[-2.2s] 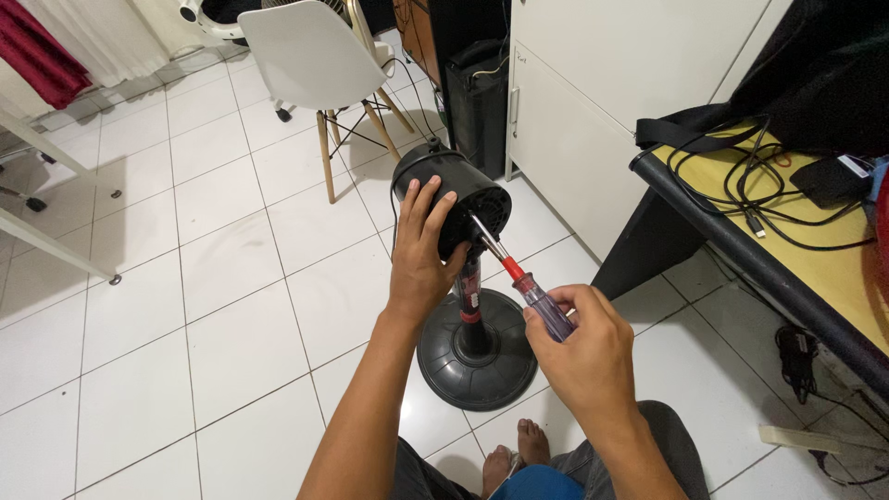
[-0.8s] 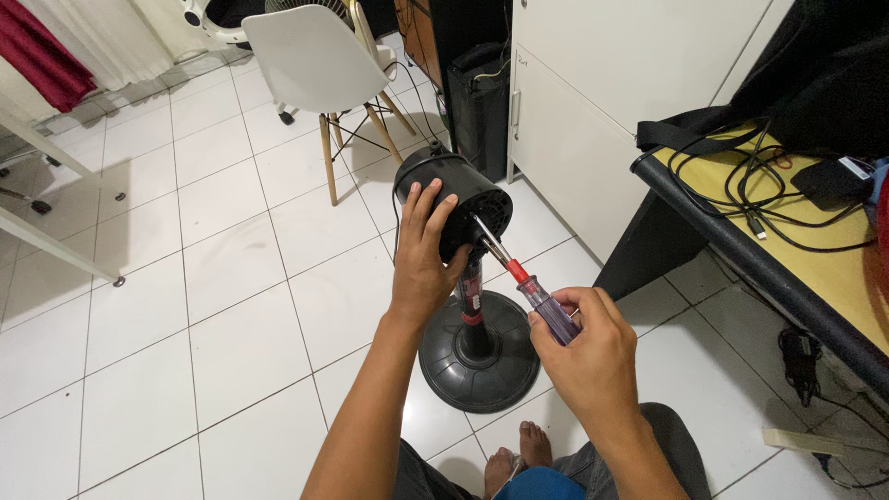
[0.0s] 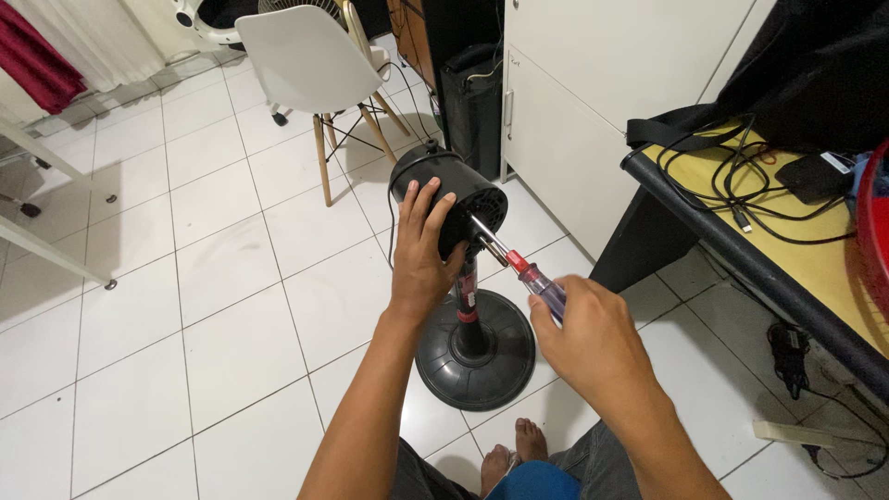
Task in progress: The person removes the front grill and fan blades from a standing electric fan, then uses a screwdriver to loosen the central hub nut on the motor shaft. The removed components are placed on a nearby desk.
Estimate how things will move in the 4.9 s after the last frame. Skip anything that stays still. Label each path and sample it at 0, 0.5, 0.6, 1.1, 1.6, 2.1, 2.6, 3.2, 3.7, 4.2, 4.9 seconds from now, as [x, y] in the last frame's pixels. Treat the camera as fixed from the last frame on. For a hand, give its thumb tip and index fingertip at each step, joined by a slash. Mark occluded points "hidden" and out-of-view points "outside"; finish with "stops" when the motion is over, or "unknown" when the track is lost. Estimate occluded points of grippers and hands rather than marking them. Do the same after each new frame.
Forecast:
screwdriver with purple and red handle: [526, 272] [524, 279] [523, 280] [525, 282] [526, 286] [526, 290] [527, 293] [538, 297] [660, 325] [797, 383] outside
small silver screw: hidden hidden hidden hidden hidden hidden hidden hidden [587, 218] [727, 262] hidden
left hand: [464, 248]/[452, 196] [461, 246]/[451, 193] [461, 246]/[451, 194] [462, 247]/[452, 196] [461, 247]/[452, 197] [461, 249]/[450, 198] [461, 249]/[448, 197] [453, 250]/[439, 188] [573, 215]/[587, 202] [721, 243]/[734, 242] outside
right hand: [533, 300]/[558, 292] [536, 294]/[548, 301] [533, 301]/[549, 306] [528, 309]/[549, 296] [527, 311]/[552, 298] [526, 314]/[551, 305] [529, 320]/[552, 308] [540, 322]/[565, 309] [660, 361]/[699, 348] [790, 418]/[840, 409] outside

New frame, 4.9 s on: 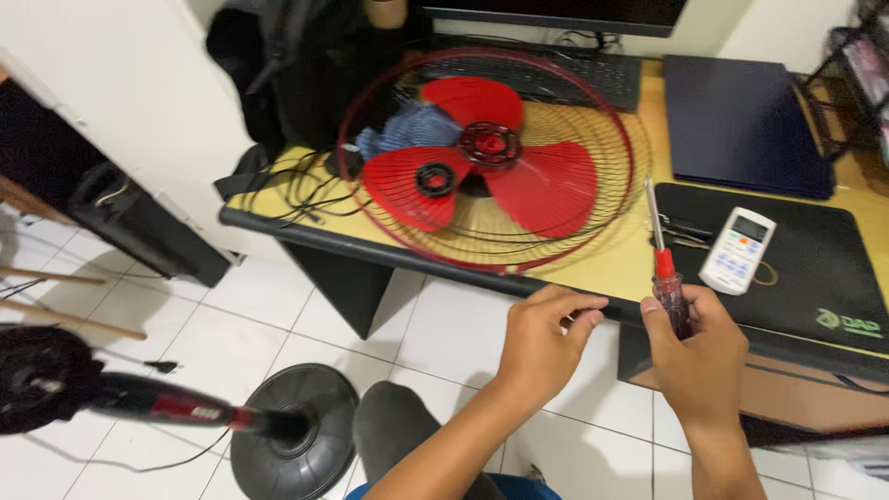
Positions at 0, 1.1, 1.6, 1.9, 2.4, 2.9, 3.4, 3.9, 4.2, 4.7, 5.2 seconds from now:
screwdriver with purple and red handle: [667, 278] [746, 280] [751, 280] [727, 281] [341, 346] [99, 432] [65, 421] [67, 417] [69, 417] [66, 418] [55, 416]
left hand: [599, 315]/[602, 299] [647, 271]/[661, 268] [645, 268]/[661, 251] [605, 313]/[603, 303] [226, 379]/[243, 380] [30, 454]/[61, 438] [17, 417]/outside [23, 404]/outside [26, 404]/outside stops
right hand: [648, 301]/[659, 300] [729, 299]/[726, 299] [734, 299]/[730, 301] [701, 293]/[708, 292] [341, 374]/[350, 354] [114, 457]/[118, 423] [87, 441]/[94, 412] [87, 438]/[95, 406] [89, 437]/[100, 407] [84, 439]/[95, 409] [75, 435]/[96, 400]

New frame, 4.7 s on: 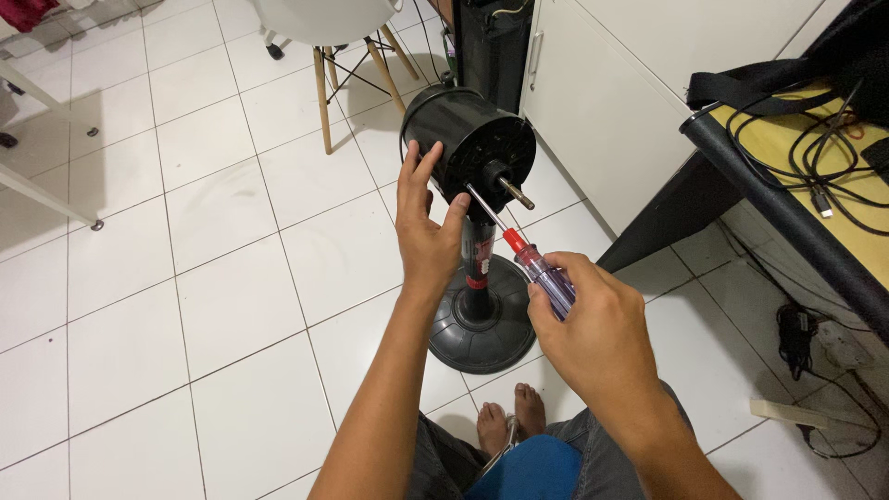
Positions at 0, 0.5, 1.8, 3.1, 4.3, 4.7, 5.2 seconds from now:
left hand: [467, 197]/[440, 147] [466, 198]/[441, 146] [482, 208]/[465, 123] [470, 202]/[461, 127] [474, 204]/[457, 126] stops
right hand: [533, 284]/[547, 262] [538, 278]/[554, 256] [537, 286]/[539, 236] [537, 286]/[553, 254] [544, 288]/[560, 270] [548, 272]/[580, 274] [540, 282]/[572, 252]

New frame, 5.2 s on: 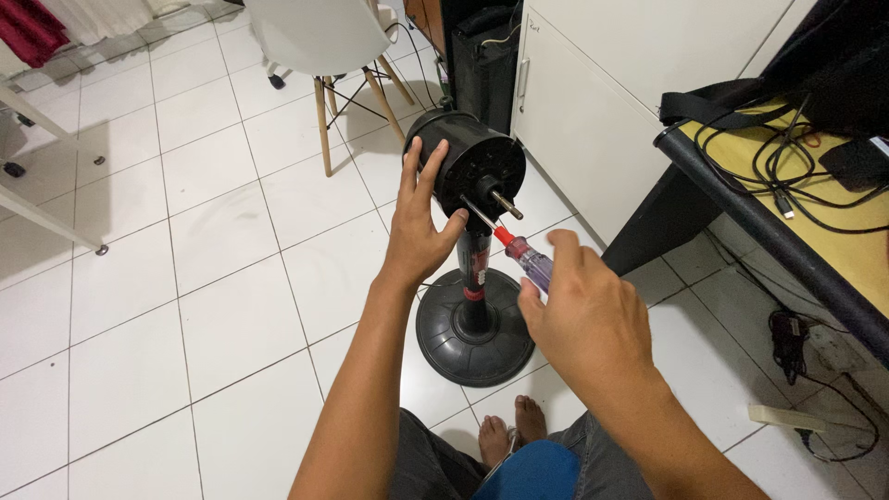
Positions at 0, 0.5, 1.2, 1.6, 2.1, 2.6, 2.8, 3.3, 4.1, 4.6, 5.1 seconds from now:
screwdriver with purple and red handle: [515, 246] [514, 244] [515, 245] [515, 247] [512, 249] [516, 248] [515, 248] [513, 237] [506, 233] stops
left hand: [467, 217]/[444, 144] [466, 217]/[444, 145] [465, 218]/[444, 145] [466, 218]/[444, 147] [466, 218]/[445, 147] [467, 219]/[445, 147] [467, 218]/[445, 145] [464, 229]/[469, 228] [491, 228]/[515, 232] [485, 232]/[527, 232] [498, 233]/[522, 255]
right hand: [526, 283]/[555, 255] [530, 277]/[560, 273] [531, 279]/[564, 281] [532, 287]/[560, 274] [529, 289]/[558, 279] [530, 277]/[561, 282] [530, 283]/[560, 277] [528, 271]/[545, 256] [535, 269]/[563, 266] [534, 263]/[559, 242] [512, 285]/[558, 243]

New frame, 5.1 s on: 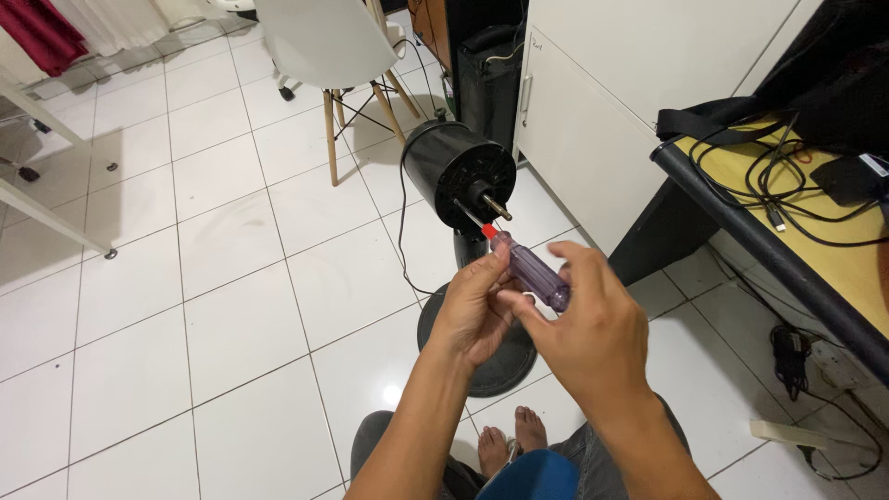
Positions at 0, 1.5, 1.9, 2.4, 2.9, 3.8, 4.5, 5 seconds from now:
left hand: [498, 243]/[521, 265] [502, 255]/[530, 257] [503, 245]/[527, 270] [505, 252]/[536, 245] [502, 240]/[522, 262] [495, 244]/[529, 259] [501, 250]/[520, 254] [494, 238]/[513, 248]
right hand: [510, 294]/[556, 254] [522, 276]/[551, 263] [519, 284]/[542, 255] [522, 266]/[549, 256] [514, 284]/[549, 246] [516, 275]/[539, 252] [516, 265]/[535, 244] [506, 272]/[539, 231]

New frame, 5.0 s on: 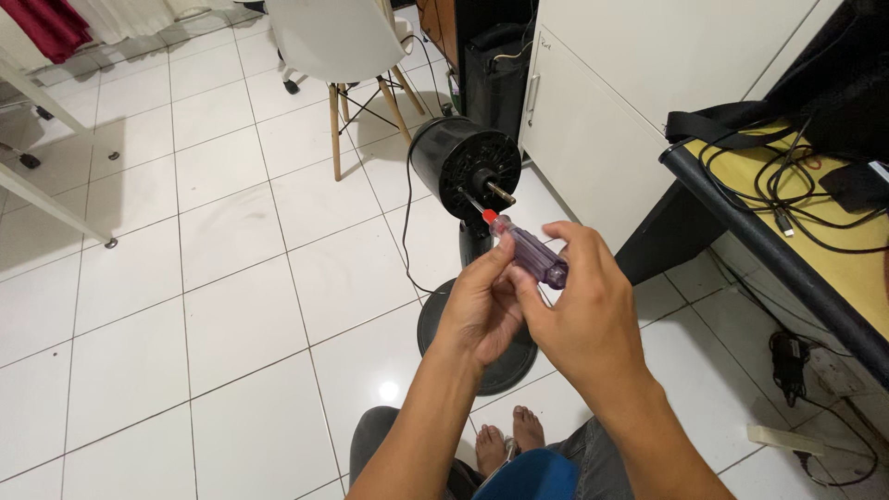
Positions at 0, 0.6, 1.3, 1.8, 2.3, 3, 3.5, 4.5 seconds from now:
screwdriver with purple and red handle: [501, 226] [506, 228] [503, 224] [504, 218] [503, 221] [503, 219] [506, 223] [520, 255]
left hand: [503, 234]/[522, 245] [511, 252]/[528, 235] [507, 241]/[537, 231] [495, 238]/[491, 216] [522, 246]/[526, 215] [517, 241]/[522, 212] [522, 251]/[511, 232] [467, 221]/[450, 165]
right hand: [516, 268]/[550, 228] [522, 257]/[550, 238] [510, 256]/[563, 233] [525, 244]/[552, 222] [519, 264]/[553, 220] [520, 255]/[545, 223] [519, 249]/[541, 241] [532, 290]/[550, 278]

